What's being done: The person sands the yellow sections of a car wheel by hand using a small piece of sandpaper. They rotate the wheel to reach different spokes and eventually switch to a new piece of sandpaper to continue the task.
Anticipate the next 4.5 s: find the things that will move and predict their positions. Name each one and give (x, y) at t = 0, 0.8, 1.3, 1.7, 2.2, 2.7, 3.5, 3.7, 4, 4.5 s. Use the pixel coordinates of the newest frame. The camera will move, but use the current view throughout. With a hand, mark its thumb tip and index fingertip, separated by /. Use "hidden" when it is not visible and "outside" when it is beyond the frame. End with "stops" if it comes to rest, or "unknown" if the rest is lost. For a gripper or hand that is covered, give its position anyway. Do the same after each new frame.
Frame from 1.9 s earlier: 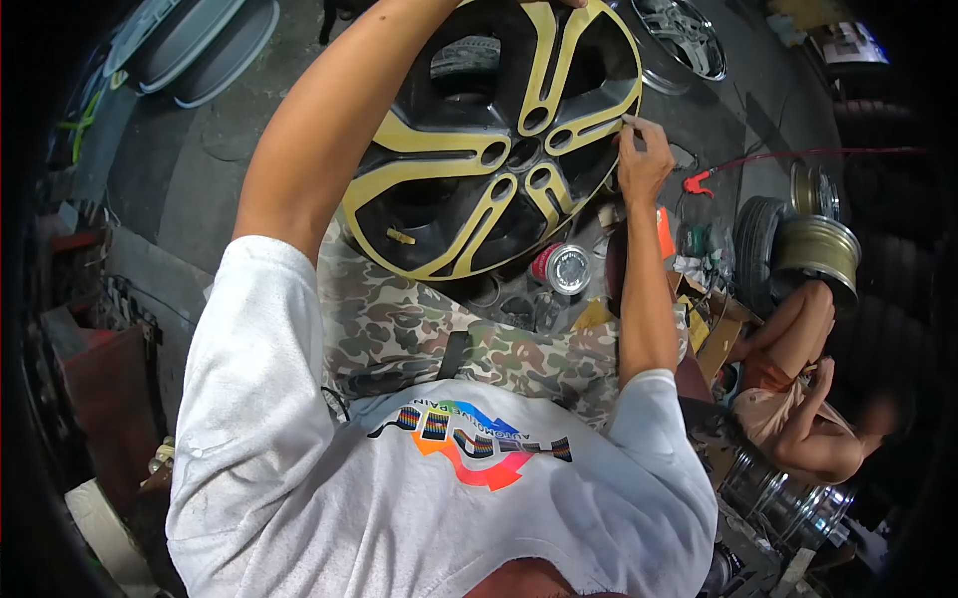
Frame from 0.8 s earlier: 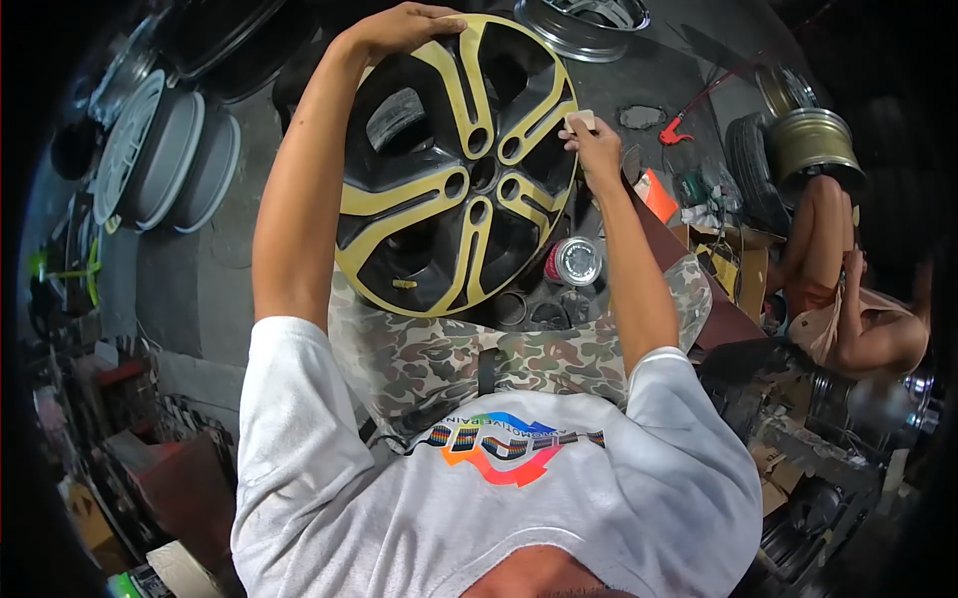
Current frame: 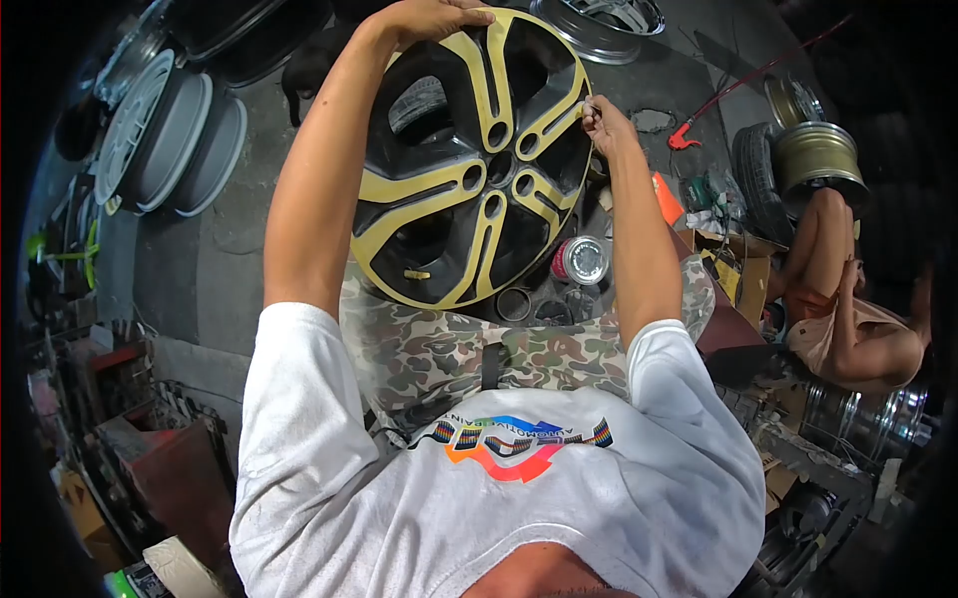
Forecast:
small worn beige sandpaper: (587, 108) (591, 111) (578, 124) (578, 123) (579, 122) (583, 117) (588, 113) (563, 150) (547, 123) (531, 152)
right hand: (587, 96)/(588, 100) (578, 103)/(579, 109) (564, 116)/(566, 120) unknown

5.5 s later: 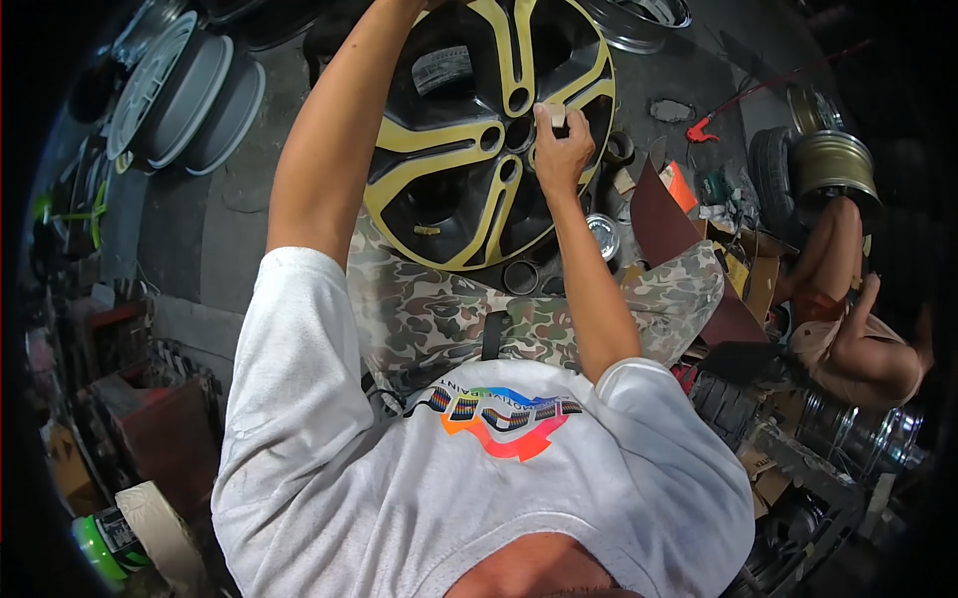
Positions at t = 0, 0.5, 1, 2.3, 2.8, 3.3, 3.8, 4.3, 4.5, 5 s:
small worn beige sandpaper: (552, 115) (579, 108) (568, 93) (603, 70) (603, 62) (603, 46) (574, 89) (581, 82) (581, 83) (555, 100)
right hand: (540, 111)/(550, 119) (573, 96)/(581, 99) (558, 89)/(568, 105) (592, 60)/(594, 75) (592, 54)/(596, 67) (594, 41)/(597, 55) (561, 85)/(571, 100) (574, 77)/(580, 97) (570, 77)/(578, 94) (546, 94)/(560, 112)

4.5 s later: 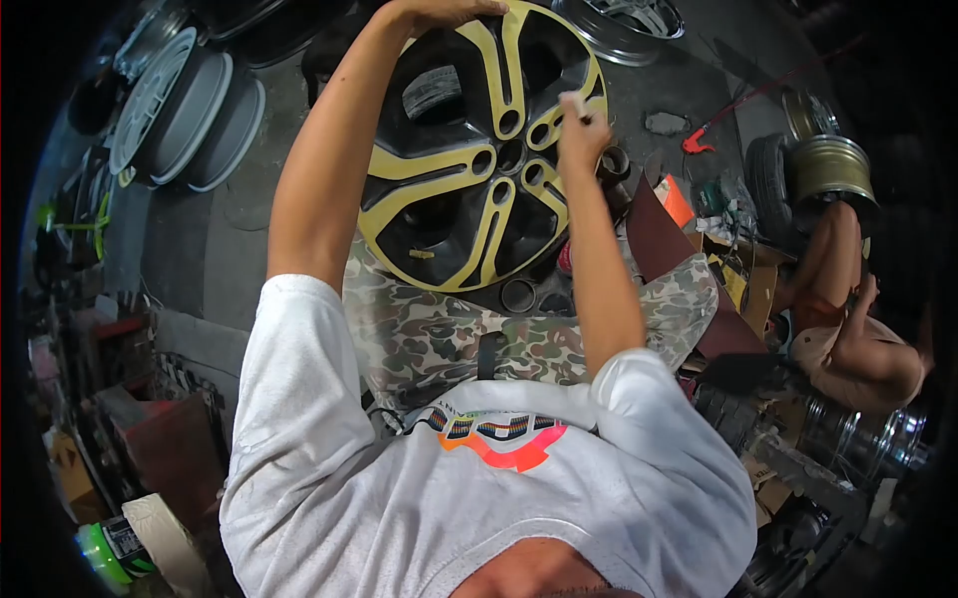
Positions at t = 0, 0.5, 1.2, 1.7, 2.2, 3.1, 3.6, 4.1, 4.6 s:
small worn beige sandpaper: (572, 102) (545, 120) (569, 188) (619, 156) (606, 84) (594, 64) (618, 167) (629, 261) (631, 333)
left hand: (504, 8)/(507, 9) (498, 9)/(505, 9) (501, 7)/(497, 8) (499, 6)/(494, 4) (531, 13)/(526, 23) (530, 10)/(526, 24) unknown
right hand: (561, 95)/(569, 112) (536, 114)/(550, 132) (562, 187)/(568, 192) (616, 163)/(627, 157) (597, 83)/(597, 91) (586, 62)/(588, 76) unknown

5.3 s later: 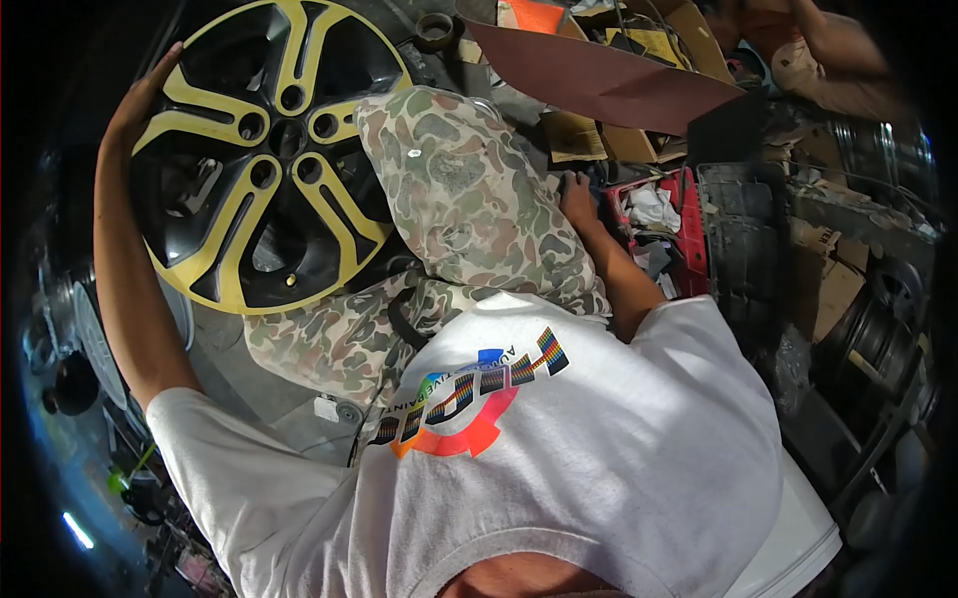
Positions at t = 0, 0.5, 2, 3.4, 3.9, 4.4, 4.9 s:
black and yellow car wheel: (284, 139) hidden (280, 149) (273, 154) (271, 153) (268, 160) (266, 163)
tan sandpaper sheet: hidden hidden (643, 176) (642, 202) stops
right hand: (553, 193)/(564, 175) (624, 194)/(627, 190) (665, 172)/(656, 176) (687, 247)/(684, 244) (655, 287)/(666, 288) (644, 286)/(649, 286) (670, 257)/(670, 260)

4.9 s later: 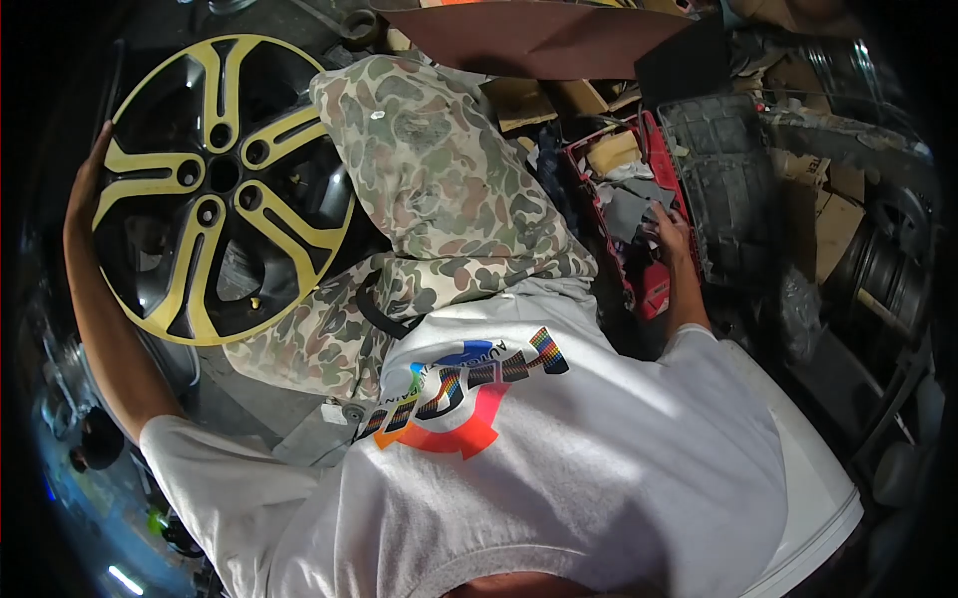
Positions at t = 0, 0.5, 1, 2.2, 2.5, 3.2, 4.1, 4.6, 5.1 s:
black and yellow car wheel: (223, 175) (223, 172) (222, 174) (227, 171) (225, 177) (206, 193) (188, 204) (187, 204) (197, 198)
gray sandpaper piece: (630, 209) (656, 204) (645, 199) hidden hidden hidden hidden hidden hidden
folded yellow and white sandpaper: hidden hidden (618, 229) (644, 206) (659, 184) (262, 19) (191, 73) (182, 68) (177, 69)
left hand: (100, 136)/(109, 125) (104, 127)/(113, 120) (104, 130)/(113, 123) (102, 136)/(113, 119) (103, 129)/(117, 146) (103, 137)/(120, 137) (95, 159)/(108, 145) (96, 156)/(111, 143) (101, 150)/(114, 138)
right hand: (652, 205)/(654, 209) (625, 229)/(631, 225) (612, 242)/(630, 224) (649, 210)/(652, 213) (661, 160)/(670, 165) (248, 15)/(256, 19) (194, 84)/(194, 73) (184, 83)/(175, 74) (188, 79)/(175, 74)

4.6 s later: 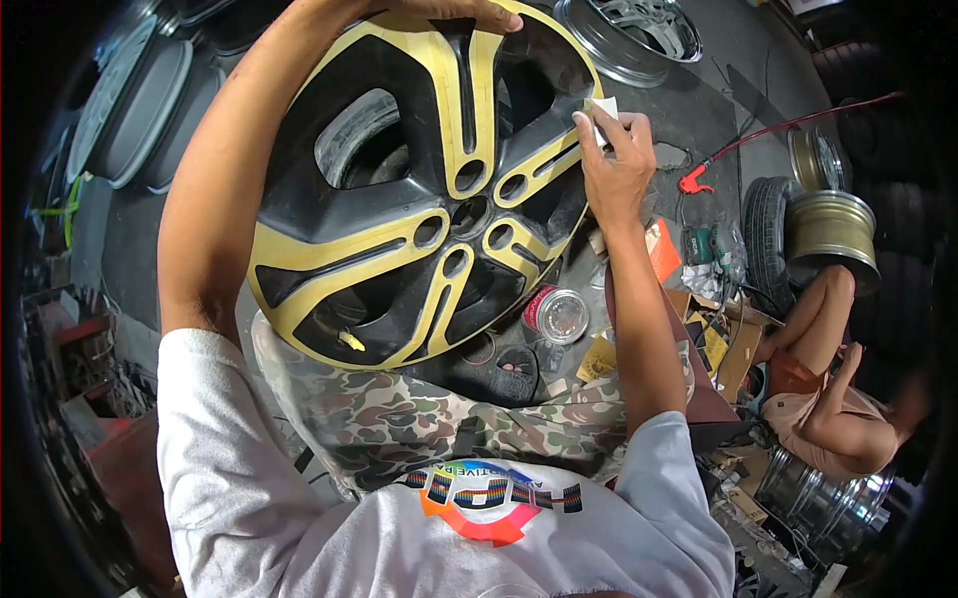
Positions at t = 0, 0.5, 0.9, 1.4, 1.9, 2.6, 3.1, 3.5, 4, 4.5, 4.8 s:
folded yellow and white sandpaper: (602, 117) (599, 106) (602, 95) (599, 103) (612, 117) (610, 116) stops
right hand: (582, 123)/(593, 106) (587, 126)/(591, 103) (591, 118)/(594, 95) (591, 122)/(591, 103) (591, 114)/(602, 112) (600, 100)/(600, 105) stops

